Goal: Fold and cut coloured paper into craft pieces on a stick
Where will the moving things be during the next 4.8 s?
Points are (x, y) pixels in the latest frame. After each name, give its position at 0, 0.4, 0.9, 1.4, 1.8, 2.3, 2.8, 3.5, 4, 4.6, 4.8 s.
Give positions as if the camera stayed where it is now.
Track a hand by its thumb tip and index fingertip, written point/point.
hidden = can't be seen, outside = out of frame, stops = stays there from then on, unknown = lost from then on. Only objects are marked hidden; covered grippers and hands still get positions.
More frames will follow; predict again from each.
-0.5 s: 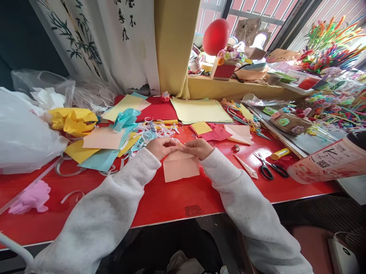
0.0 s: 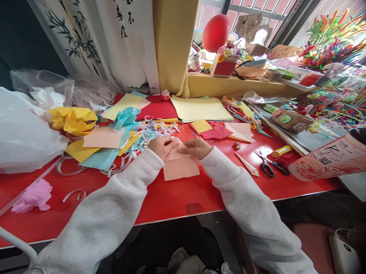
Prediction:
peach origami paper: (181, 164) (180, 164) (181, 165) (181, 165) (179, 165) (180, 152) (179, 150) (171, 148) (176, 153) (178, 150) (178, 148)
left hand: (179, 143)/(178, 145) (178, 137)/(176, 145) (180, 142)/(177, 146) (179, 142)/(176, 146) (179, 141)/(176, 145) (180, 141)/(177, 139) (177, 137)/(173, 130) (178, 138)/(176, 134) (179, 141)/(181, 135) (181, 140)/(178, 135) (179, 138)/(176, 131)
right hand: (178, 153)/(185, 153) (177, 155)/(185, 155) (177, 150)/(188, 154) (178, 148)/(188, 154) (181, 154)/(181, 155) (184, 140)/(188, 146) (186, 138)/(186, 138) (185, 142)/(182, 138) (189, 142)/(184, 136) (189, 137)/(183, 132) (188, 134)/(184, 135)

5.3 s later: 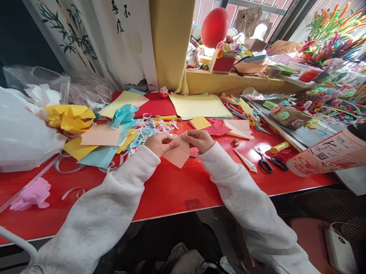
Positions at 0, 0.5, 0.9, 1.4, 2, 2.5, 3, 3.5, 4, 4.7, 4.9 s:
peach origami paper: (178, 151) (181, 154) (182, 154) (182, 155) (183, 153) (183, 151) (183, 155) (185, 153) (186, 160) (176, 121) (181, 124)
left hand: (180, 144)/(177, 143) (182, 146)/(179, 146) (183, 147)/(182, 145) (184, 148)/(179, 150) (183, 149)/(180, 149) unknown
right hand: (181, 136)/(182, 139) (183, 134)/(185, 141) (184, 132)/(190, 141) (182, 137)/(185, 141) (183, 141)/(185, 141) (184, 145)/(183, 139) (182, 142)/(183, 140) (184, 135)/(186, 138) (179, 144)/(181, 141) (179, 145)/(178, 139) (176, 134)/(174, 140)

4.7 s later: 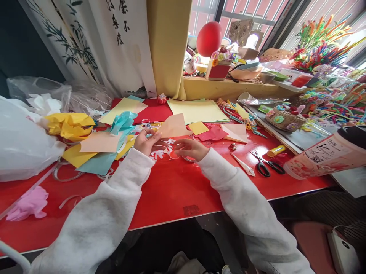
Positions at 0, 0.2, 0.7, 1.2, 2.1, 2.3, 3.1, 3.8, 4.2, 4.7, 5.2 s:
peach origami paper: (174, 127) (179, 130) (179, 131) (179, 136) (187, 136) (187, 135) (184, 138) (172, 143) (166, 147) (180, 157) (177, 152)
left hand: (164, 134)/(155, 134) (171, 139)/(164, 138) (173, 139)/(167, 143) (168, 139)/(164, 142) (175, 144)/(176, 140) (177, 143)/(175, 145) (181, 151)/(178, 153) (176, 144)/(172, 145) (168, 138)/(159, 118) (181, 154)/(180, 155) (178, 150)/(179, 148)
right hand: (177, 151)/(176, 144) (174, 140)/(172, 146) (176, 143)/(174, 144) (173, 146)/(171, 146) (178, 138)/(178, 142) (178, 137)/(180, 142) (178, 140)/(180, 143) (170, 152)/(168, 155) (173, 157)/(173, 159) (178, 140)/(183, 144) (178, 143)/(176, 145)

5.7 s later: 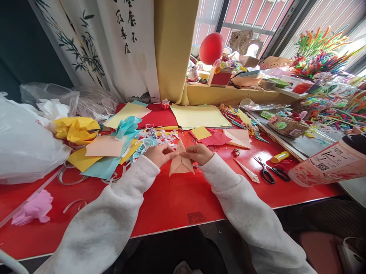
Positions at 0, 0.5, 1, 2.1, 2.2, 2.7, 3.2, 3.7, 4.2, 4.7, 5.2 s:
peach origami paper: (181, 161) (177, 171) (170, 162) (182, 152) (181, 152) (189, 146) (182, 141) stops
left hand: (180, 153)/(175, 153) (179, 149)/(175, 153) (169, 140)/(166, 145) (180, 150)/(173, 149) (180, 150)/(173, 149) (178, 157)/(184, 150) (179, 151)/(178, 151) (178, 147)/(176, 150) (178, 146)/(174, 148) (178, 147)/(173, 148) (182, 149)/(179, 147)
right hand: (180, 155)/(187, 159) (172, 162)/(184, 165) (181, 172)/(177, 172) (181, 145)/(182, 147) (181, 148)/(181, 148) (188, 144)/(189, 141) (185, 155)/(183, 146) (184, 145)/(181, 149) (183, 145)/(181, 150) (181, 147)/(183, 150) (182, 145)/(184, 148)

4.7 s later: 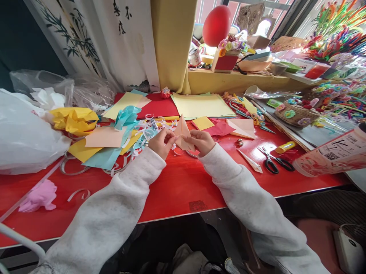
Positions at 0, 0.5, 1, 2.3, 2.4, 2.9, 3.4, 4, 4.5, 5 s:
peach origami paper: (182, 134) (183, 133) (182, 136) (180, 135) (181, 134) (180, 136) (186, 133) (184, 137) (184, 137) (175, 130)
left hand: (178, 137)/(174, 138) (183, 138)/(180, 137) (184, 142)/(178, 141) (183, 142)/(176, 138) (181, 140)/(173, 133) (179, 137)/(174, 133) (184, 140)/(179, 141) (182, 137)/(177, 143) (184, 141)/(181, 135) (175, 131)/(170, 131)
right hand: (182, 136)/(184, 140) (183, 135)/(185, 138) (182, 139)/(187, 143) (181, 138)/(185, 142) (182, 138)/(185, 141) (181, 139)/(182, 142) (184, 134)/(183, 136) (181, 136)/(182, 139) (182, 136)/(183, 137) (189, 134)/(183, 125)

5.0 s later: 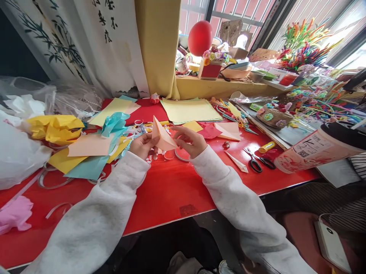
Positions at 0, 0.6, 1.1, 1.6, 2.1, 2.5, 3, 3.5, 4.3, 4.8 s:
peach origami paper: (162, 136) (161, 139) (166, 140) (169, 141) (167, 142) (161, 138) (163, 139) (167, 135) (166, 135) (164, 137)
left hand: (162, 138)/(158, 137) (163, 138)/(158, 137) (163, 137)/(164, 138) (169, 142)/(168, 140) (171, 144)/(166, 145) (166, 140)/(160, 141) (168, 143)/(164, 143) (168, 140)/(166, 137) (170, 144)/(165, 138) (170, 145)/(166, 141)
right hand: (176, 139)/(170, 131) (171, 150)/(164, 145) (169, 143)/(168, 130) (170, 141)/(172, 144) (169, 142)/(173, 147) (176, 144)/(168, 142) (168, 145)/(169, 143) (172, 142)/(170, 143) (168, 147)/(171, 145) (171, 141)/(169, 142)

